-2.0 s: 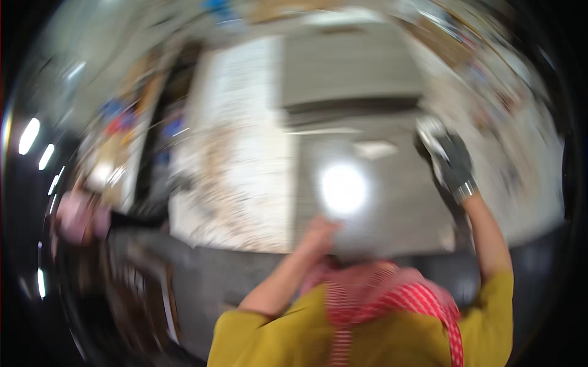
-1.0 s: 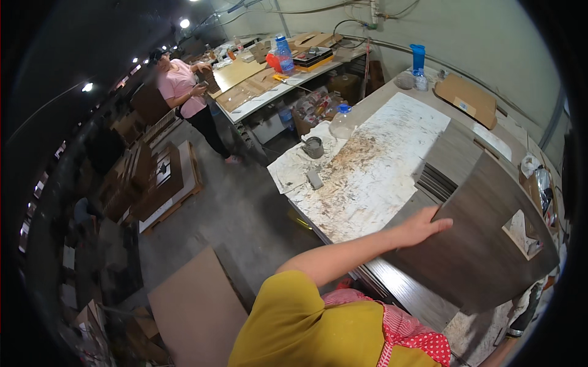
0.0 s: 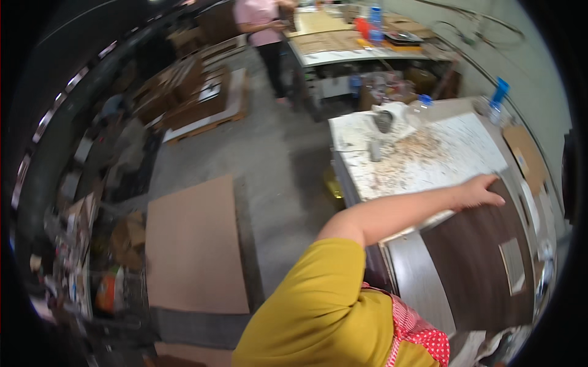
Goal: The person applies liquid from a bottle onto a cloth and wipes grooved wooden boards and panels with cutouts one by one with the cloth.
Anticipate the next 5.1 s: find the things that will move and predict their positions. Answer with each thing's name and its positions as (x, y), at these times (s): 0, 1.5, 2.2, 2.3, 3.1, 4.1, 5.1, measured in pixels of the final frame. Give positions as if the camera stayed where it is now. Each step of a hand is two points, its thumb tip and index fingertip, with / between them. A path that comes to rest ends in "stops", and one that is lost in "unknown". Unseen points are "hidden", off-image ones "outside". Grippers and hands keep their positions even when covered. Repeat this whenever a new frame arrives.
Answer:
grey wooden panel with rectangular cutout: (480, 266) (467, 259) (484, 243) (488, 274) (481, 243) (484, 242) (471, 274)
white cloth: hidden (494, 207) (534, 272) hidden (541, 219) (513, 230) (486, 363)
left hand: (501, 204)/(504, 190) (485, 215)/(493, 214) (480, 200)/(486, 189) (484, 205)/(490, 194) (488, 188)/(489, 175) (488, 216)/(493, 211) (487, 223)/(494, 208)
right hand: (513, 325)/(517, 319) (502, 201)/(507, 182) (526, 284)/(539, 265) unknown

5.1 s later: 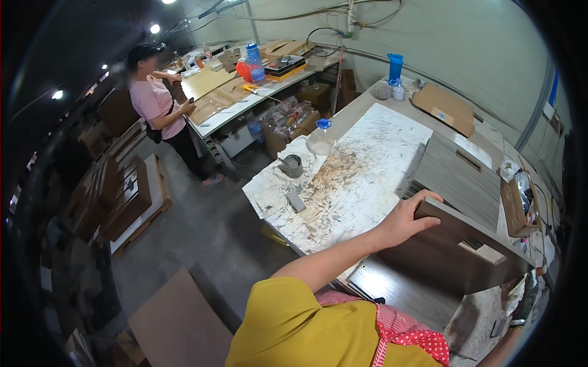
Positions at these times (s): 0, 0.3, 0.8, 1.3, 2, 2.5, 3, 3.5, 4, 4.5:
grey wooden panel with rectangular cutout: (446, 257) (443, 264) (437, 267) (437, 264) (441, 268) (442, 268) (437, 275) (421, 283) (417, 286) (409, 280)
white cloth: (514, 295) (505, 301) (501, 307) (502, 305) (499, 309) (493, 313) (476, 330) (480, 324) (468, 337) (429, 248)
left hand: (435, 223)/(437, 203) (416, 234)/(419, 220) (408, 227)/(412, 218) (409, 231)/(409, 219) (398, 220)/(406, 221) (408, 204)/(414, 230) (396, 218)/(396, 217) (376, 245)/(377, 250) (363, 266)/(367, 267) (360, 264)/(372, 272)
right hand: (537, 279)/(533, 278) (526, 282)/(519, 290) (529, 296)/(517, 305) (530, 291)/(519, 301) (527, 290)/(517, 300) (523, 292)/(513, 300) (507, 306)/(507, 297) (483, 320)/(487, 312) (481, 330)/(482, 322) (418, 264)/(416, 256)

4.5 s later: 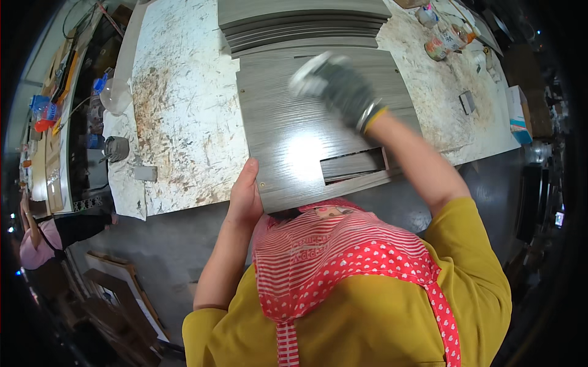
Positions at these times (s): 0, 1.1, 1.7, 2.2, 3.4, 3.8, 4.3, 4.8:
grey wooden panel with rectangular cutout: (322, 124) (332, 117) (325, 121) (333, 122) (364, 98) (336, 101) (365, 76) (412, 65)
white cloth: (310, 77) (271, 116) (374, 89) (435, 116) (465, 105) outside (484, 60) (446, 88)
left hand: (252, 160)/(274, 152) (264, 171)/(264, 155) (264, 168)/(261, 153) (256, 170)/(253, 155) (223, 120)/(214, 71) (218, 99)/(213, 69) (193, 66)/(181, 50) (360, 3)/outside
right hand: (313, 104)/(302, 98) (296, 114)/(289, 104) (393, 113)/(385, 105) (428, 117)/(425, 103) (483, 95)/(476, 80) (411, 79)/(394, 38) (482, 51)/(480, 41) (446, 67)/(436, 55)

